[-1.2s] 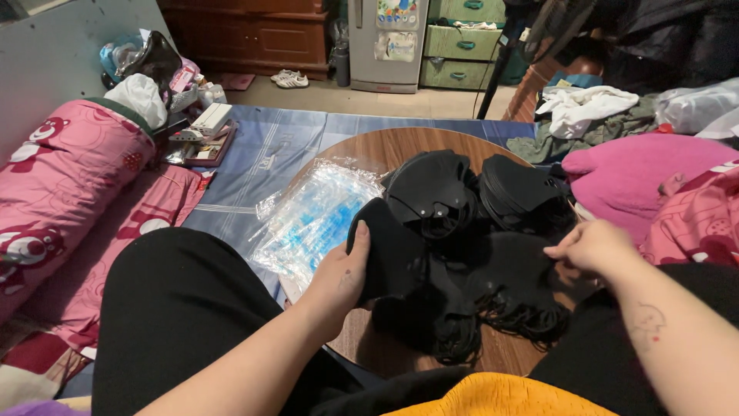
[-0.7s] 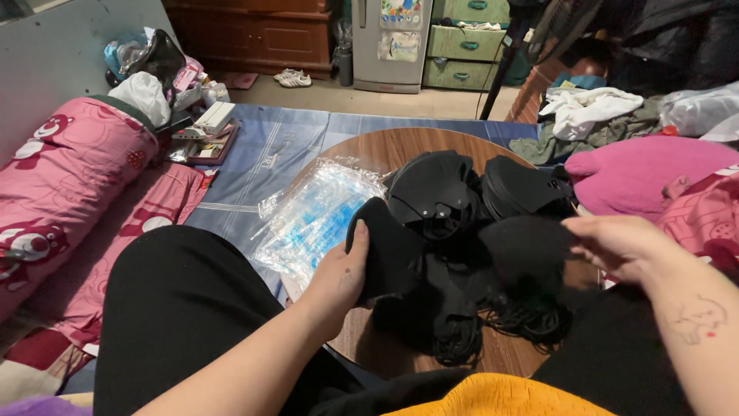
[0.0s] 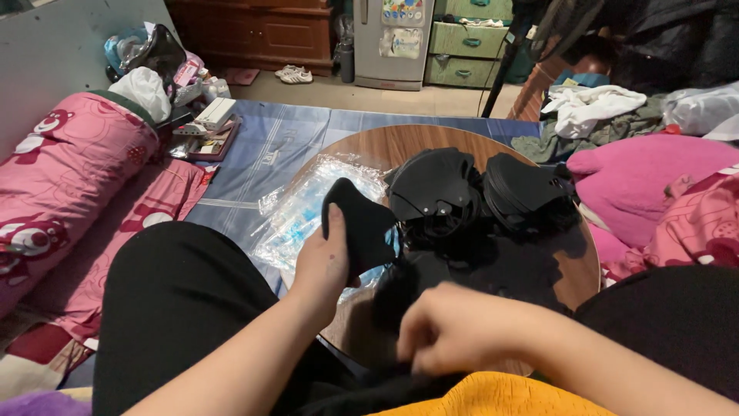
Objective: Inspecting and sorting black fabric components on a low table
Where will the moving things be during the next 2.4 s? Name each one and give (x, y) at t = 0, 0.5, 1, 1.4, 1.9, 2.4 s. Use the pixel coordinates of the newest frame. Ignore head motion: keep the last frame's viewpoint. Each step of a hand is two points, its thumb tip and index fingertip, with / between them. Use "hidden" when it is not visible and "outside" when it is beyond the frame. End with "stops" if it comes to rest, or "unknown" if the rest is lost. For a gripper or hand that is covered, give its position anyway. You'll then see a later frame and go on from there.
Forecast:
stack of black fabric masks: (361, 229) (373, 235) (393, 279) (409, 286) (417, 291) (423, 303)
single black fabric mask: hidden hidden (423, 291) (430, 285) (430, 291) (434, 303)
left hand: (333, 205)/(360, 235) (351, 210)/(370, 243) (411, 235)/(406, 272) (388, 225)/(431, 279) (424, 263)/(429, 289) (426, 267)/(434, 291)
right hand: (424, 363)/(406, 362) (422, 357)/(410, 348) (439, 255)/(427, 235) (437, 239)/(439, 217) (431, 242)/(435, 223) (427, 243)/(430, 238)

